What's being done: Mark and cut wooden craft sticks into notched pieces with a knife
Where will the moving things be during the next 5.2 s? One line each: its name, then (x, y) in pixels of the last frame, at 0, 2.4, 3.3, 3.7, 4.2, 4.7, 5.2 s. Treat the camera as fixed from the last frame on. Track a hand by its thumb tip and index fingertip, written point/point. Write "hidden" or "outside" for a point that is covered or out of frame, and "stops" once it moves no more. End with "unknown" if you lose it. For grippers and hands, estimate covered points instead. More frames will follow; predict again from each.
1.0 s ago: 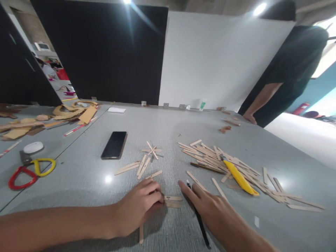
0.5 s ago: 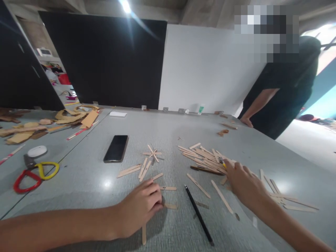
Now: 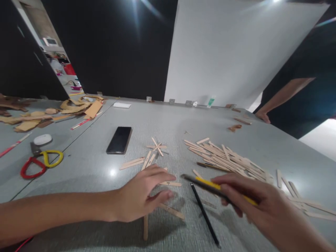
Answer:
yellow utility knife: (220, 190) (221, 209) (208, 209) (202, 210) stops
wooden craft stick: (172, 211) (174, 217) (176, 218) (173, 214) stops
left hand: (172, 194)/(176, 188) (166, 208)/(164, 208) (169, 234)/(176, 215) (169, 234)/(178, 211) (167, 233)/(176, 211) (165, 238)/(175, 213) (164, 237)/(173, 214)
right hand: (220, 181)/(213, 182) (185, 205)/(185, 205) unknown

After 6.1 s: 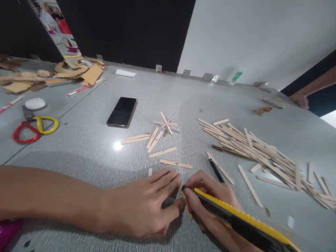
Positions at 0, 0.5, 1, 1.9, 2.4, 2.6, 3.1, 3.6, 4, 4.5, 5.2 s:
yellow utility knife: (240, 220) (237, 215) (234, 216) (220, 215) (216, 217) (218, 218) (216, 221) (216, 224) (229, 222) (232, 220) (222, 220)
left hand: (172, 217)/(182, 198) (170, 216)/(184, 195) (166, 215)/(185, 201) (174, 233)/(199, 207) (171, 234)/(202, 205) (171, 237)/(199, 205) (169, 236)/(194, 204) (170, 229)/(192, 204) (167, 230)/(196, 207) (169, 230)/(196, 207) (172, 247)/(193, 203)
right hand: (185, 187)/(190, 199) (186, 184)/(186, 194) (187, 185)/(191, 204) (187, 188)/(195, 208) (186, 192)/(193, 210) (188, 194)/(194, 211) (190, 198)/(195, 213) (190, 202)/(196, 218) (193, 193)/(194, 206) (190, 190)/(189, 202) (184, 189)/(185, 201)

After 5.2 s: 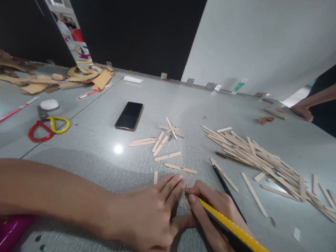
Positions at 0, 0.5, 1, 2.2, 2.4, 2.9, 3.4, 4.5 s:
yellow utility knife: (227, 224) (228, 226) (232, 229) (226, 177) (225, 175) (222, 166) (247, 220) (243, 218)
wooden craft stick: (187, 204) (187, 205) (187, 206) (186, 207) (188, 207) (187, 206) (187, 200) (189, 193)
left hand: (176, 251)/(197, 208) outside/(199, 208) outside/(195, 209) outside/(199, 215) outside/(199, 215) outside/(200, 216) (170, 236)/(200, 211) (176, 232)/(205, 203)
right hand: (190, 192)/(190, 205) (190, 197)/(193, 209) (192, 199)/(200, 217) (184, 178)/(197, 202) (184, 177)/(194, 196) (189, 176)/(198, 191) (197, 186)/(200, 205) (193, 182)/(192, 190)

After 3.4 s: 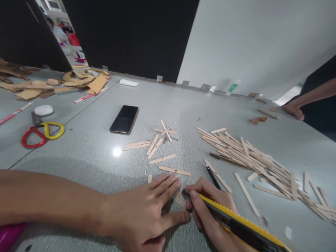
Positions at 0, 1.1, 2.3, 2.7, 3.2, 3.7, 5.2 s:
yellow utility knife: (236, 221) (233, 219) (229, 212) (226, 214) (230, 212) (223, 206) (217, 208)
wooden craft stick: (181, 202) (182, 195) (179, 190) (180, 190) (179, 188) (178, 189) (174, 184)
left hand: (163, 239)/(193, 213) (169, 235)/(197, 205) (166, 232)/(192, 197) (167, 227)/(193, 201) (166, 216)/(190, 203) (164, 214)/(190, 205) (164, 215)/(188, 198)
right hand: (190, 188)/(192, 207) (185, 184)/(185, 192) (191, 181)/(184, 182) (191, 187)/(183, 188) (194, 186)/(186, 191) (191, 181)/(183, 185) (180, 176)/(183, 185)

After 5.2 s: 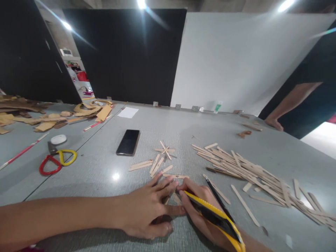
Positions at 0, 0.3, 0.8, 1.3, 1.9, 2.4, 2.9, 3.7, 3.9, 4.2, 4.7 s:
yellow utility knife: (214, 216) (215, 216) (217, 212) (219, 217) (220, 223) (202, 233) (191, 231) (192, 208) (185, 197) (189, 203) (192, 194)
wooden craft stick: (176, 199) (177, 199) (178, 199) (177, 199) (178, 200) (176, 194) (176, 193) (171, 191) (171, 190) stops
left hand: (170, 231)/(189, 211) (170, 230)/(189, 210) (169, 228)/(189, 211) (169, 229)/(188, 210) (167, 229)/(189, 210) (170, 183)/(172, 175) (172, 184)/(171, 194) (163, 185)/(156, 198) stops

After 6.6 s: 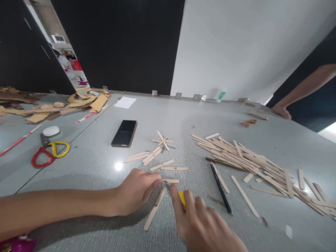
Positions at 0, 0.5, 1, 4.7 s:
yellow utility knife: hidden (181, 198) (184, 193) (189, 197)
wooden craft stick: (169, 181) (170, 180) (175, 174) (170, 188)
left hand: (160, 179)/(152, 191) (160, 180)/(154, 192) (159, 184)/(163, 174) (162, 185)/(150, 196)

